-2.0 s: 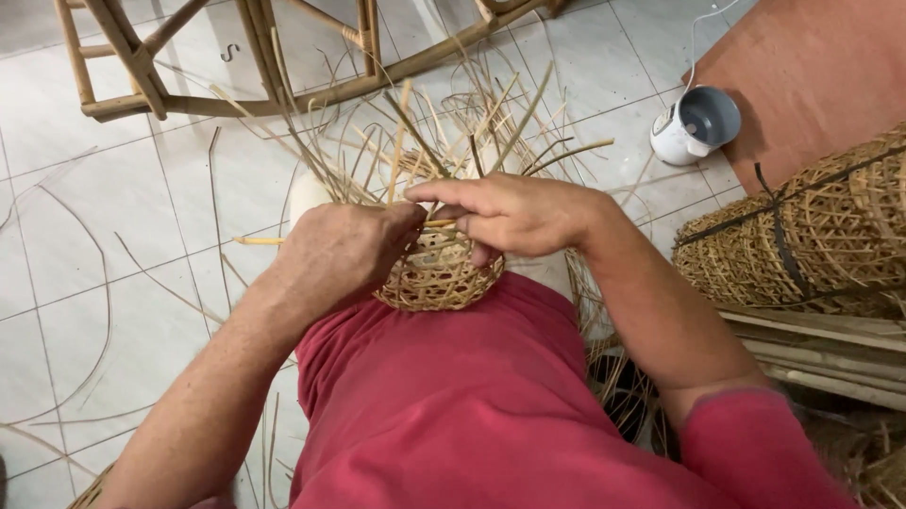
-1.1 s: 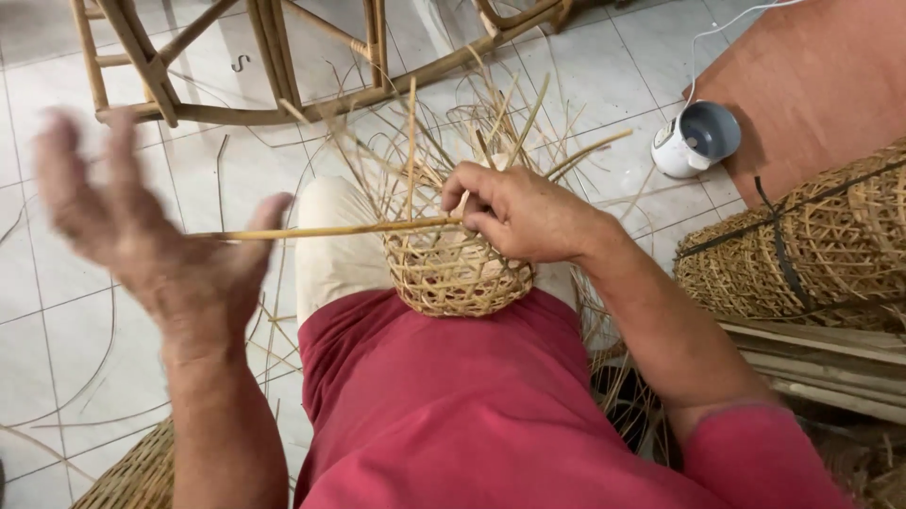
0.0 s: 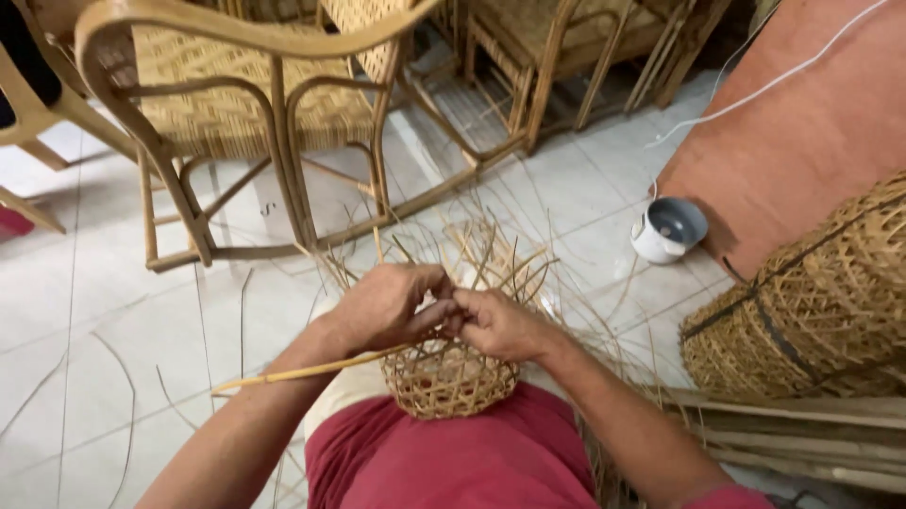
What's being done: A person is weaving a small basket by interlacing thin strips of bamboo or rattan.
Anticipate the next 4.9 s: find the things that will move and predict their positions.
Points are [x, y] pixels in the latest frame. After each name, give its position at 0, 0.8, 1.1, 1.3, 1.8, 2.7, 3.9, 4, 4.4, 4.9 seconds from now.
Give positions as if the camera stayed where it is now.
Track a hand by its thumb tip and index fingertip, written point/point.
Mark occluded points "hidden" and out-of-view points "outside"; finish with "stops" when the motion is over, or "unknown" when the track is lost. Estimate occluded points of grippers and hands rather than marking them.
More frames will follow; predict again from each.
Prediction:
left hand: [452, 308]/[443, 301] [432, 324]/[451, 285] [423, 314]/[395, 319] [425, 326]/[403, 333] [416, 334]/[412, 328] [394, 451]/[404, 432] [451, 323]/[448, 327] [449, 335]/[441, 341] [442, 368]/[455, 358] [429, 350]/[430, 342]
right hand: [461, 334]/[457, 333] [462, 337]/[459, 346] [461, 340]/[456, 345] [460, 340]/[458, 347] [453, 336]/[448, 337] [457, 338]/[446, 347] [444, 344]/[451, 351] [446, 348]/[454, 351] [447, 345]/[457, 349] [459, 349]/[448, 323]

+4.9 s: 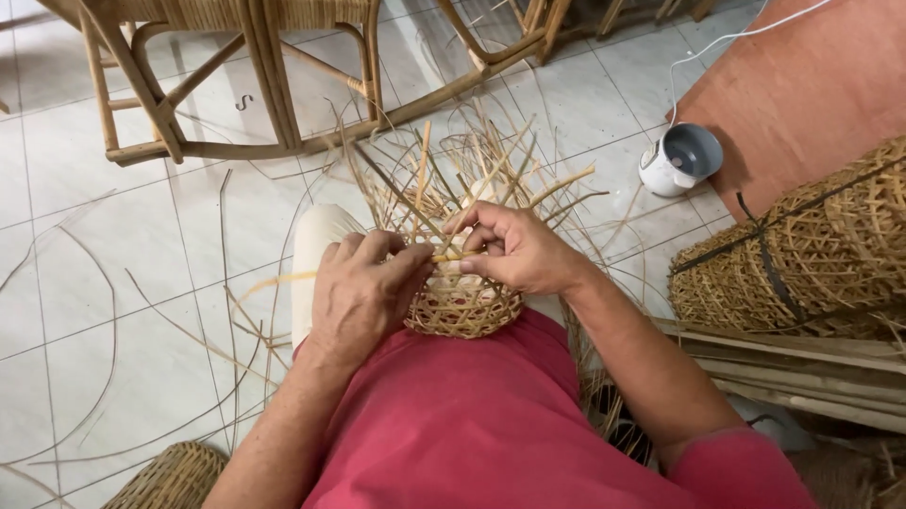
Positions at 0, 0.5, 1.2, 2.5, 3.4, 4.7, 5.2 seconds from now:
left hand: [427, 265]/[427, 257] [455, 252]/[460, 247] [444, 261]/[440, 252] [415, 246]/[410, 238] [394, 277]/[383, 281] [365, 331]/[365, 311] [385, 266]/[388, 256]
right hand: [460, 267]/[449, 236] [504, 246]/[495, 222] [480, 246]/[442, 226] [478, 258]/[472, 272] [465, 257]/[454, 257] [463, 256]/[444, 259] [466, 261]/[448, 262]

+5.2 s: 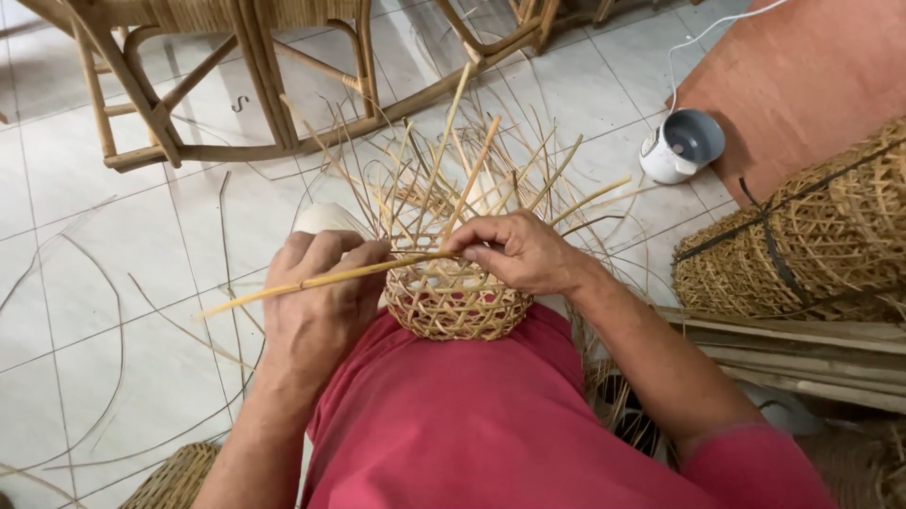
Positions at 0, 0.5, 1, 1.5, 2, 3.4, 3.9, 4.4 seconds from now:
small woven rattan basket: [456, 291] [455, 296] [460, 299] [464, 296] [463, 294] [463, 283] [438, 289] [429, 292]
left hand: [383, 261]/[386, 250] [412, 268]/[411, 240] [436, 256]/[459, 210] [449, 259]/[447, 249] [439, 259]/[444, 249] [420, 252]/[422, 225] [421, 247]/[429, 225] [393, 247]/[406, 231]
right hand: [466, 253]/[447, 254] [459, 251]/[446, 253] [453, 266]/[451, 257] [453, 258]/[451, 256] [456, 255]/[450, 233] [523, 259]/[542, 210] [492, 254]/[464, 233] [440, 248]/[423, 224]

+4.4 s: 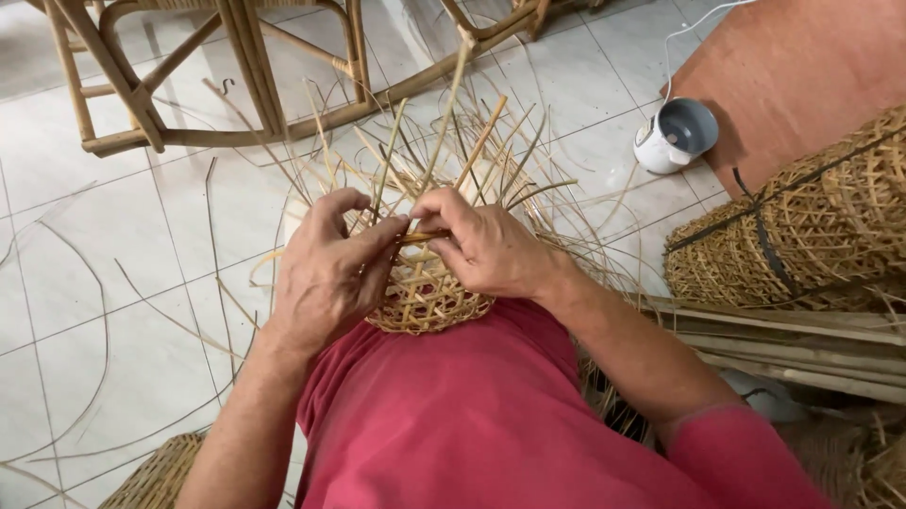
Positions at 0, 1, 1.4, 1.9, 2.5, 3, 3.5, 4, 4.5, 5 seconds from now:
small woven rattan basket: [426, 286] [409, 287] [405, 291] [406, 283] [408, 293] [412, 295] [412, 297] [421, 286] [426, 287] [433, 289]
left hand: [389, 239]/[403, 223] [379, 244]/[390, 242] [382, 238]/[383, 239] [337, 257]/[333, 223] [337, 223]/[319, 240] [368, 256]/[366, 266] [378, 245]/[381, 247] [395, 233]/[406, 224] [408, 247]/[403, 253] [398, 244]/[406, 249]
right hand: [436, 240]/[419, 215] [421, 255]/[409, 202] [403, 239]/[399, 247] [406, 236]/[406, 251] [400, 244]/[402, 254] [399, 242]/[399, 257] [402, 248]/[405, 265] [423, 233]/[428, 248] stops

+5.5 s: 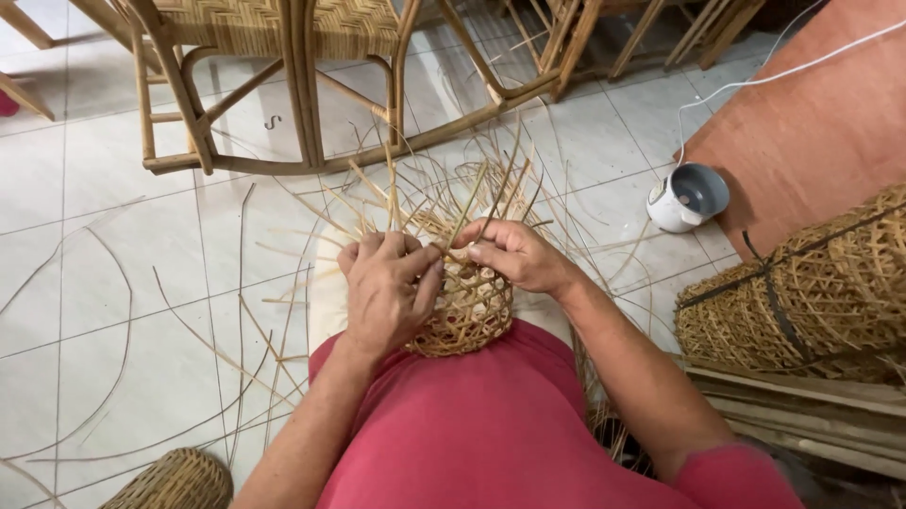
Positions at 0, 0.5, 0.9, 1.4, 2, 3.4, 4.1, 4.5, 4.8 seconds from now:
left hand: [440, 262]/[438, 271] [450, 262]/[448, 263] [450, 261]/[445, 259] [446, 263]/[445, 259] [449, 270]/[439, 259] [408, 294]/[413, 277] [423, 260]/[412, 258] [421, 253]/[408, 257] [412, 281]/[405, 270]
right hand: [466, 249]/[449, 248] [477, 265]/[490, 227] [456, 264]/[472, 226] [455, 249]/[457, 249] [467, 259]/[449, 251] [457, 264]/[456, 272] [463, 266]/[464, 274] [464, 269]/[458, 275] [465, 267]/[455, 273]

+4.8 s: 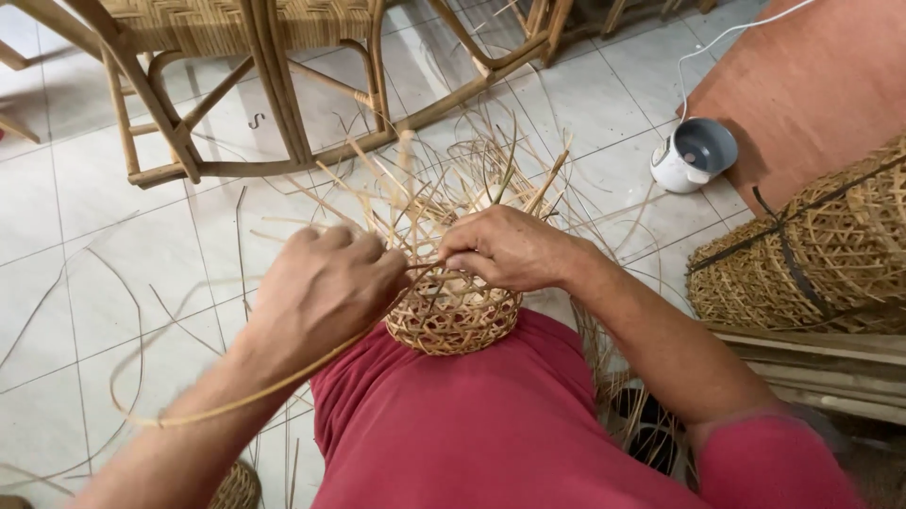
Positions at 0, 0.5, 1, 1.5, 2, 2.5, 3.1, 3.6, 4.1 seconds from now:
left hand: [393, 281]/[386, 268] [372, 285]/[368, 298] [417, 234]/[388, 206] [439, 265]/[447, 246] [436, 272]/[428, 271] [429, 285]/[434, 268] [433, 276]/[440, 260] [426, 275]/[441, 257] [421, 276]/[440, 260]
right hand: [450, 258]/[441, 266] [453, 262]/[445, 273] [458, 258]/[464, 272] [459, 261]/[471, 273] [449, 261]/[467, 278] [453, 259]/[464, 277] [455, 223]/[442, 213] [448, 236]/[457, 239] [457, 231]/[454, 215]

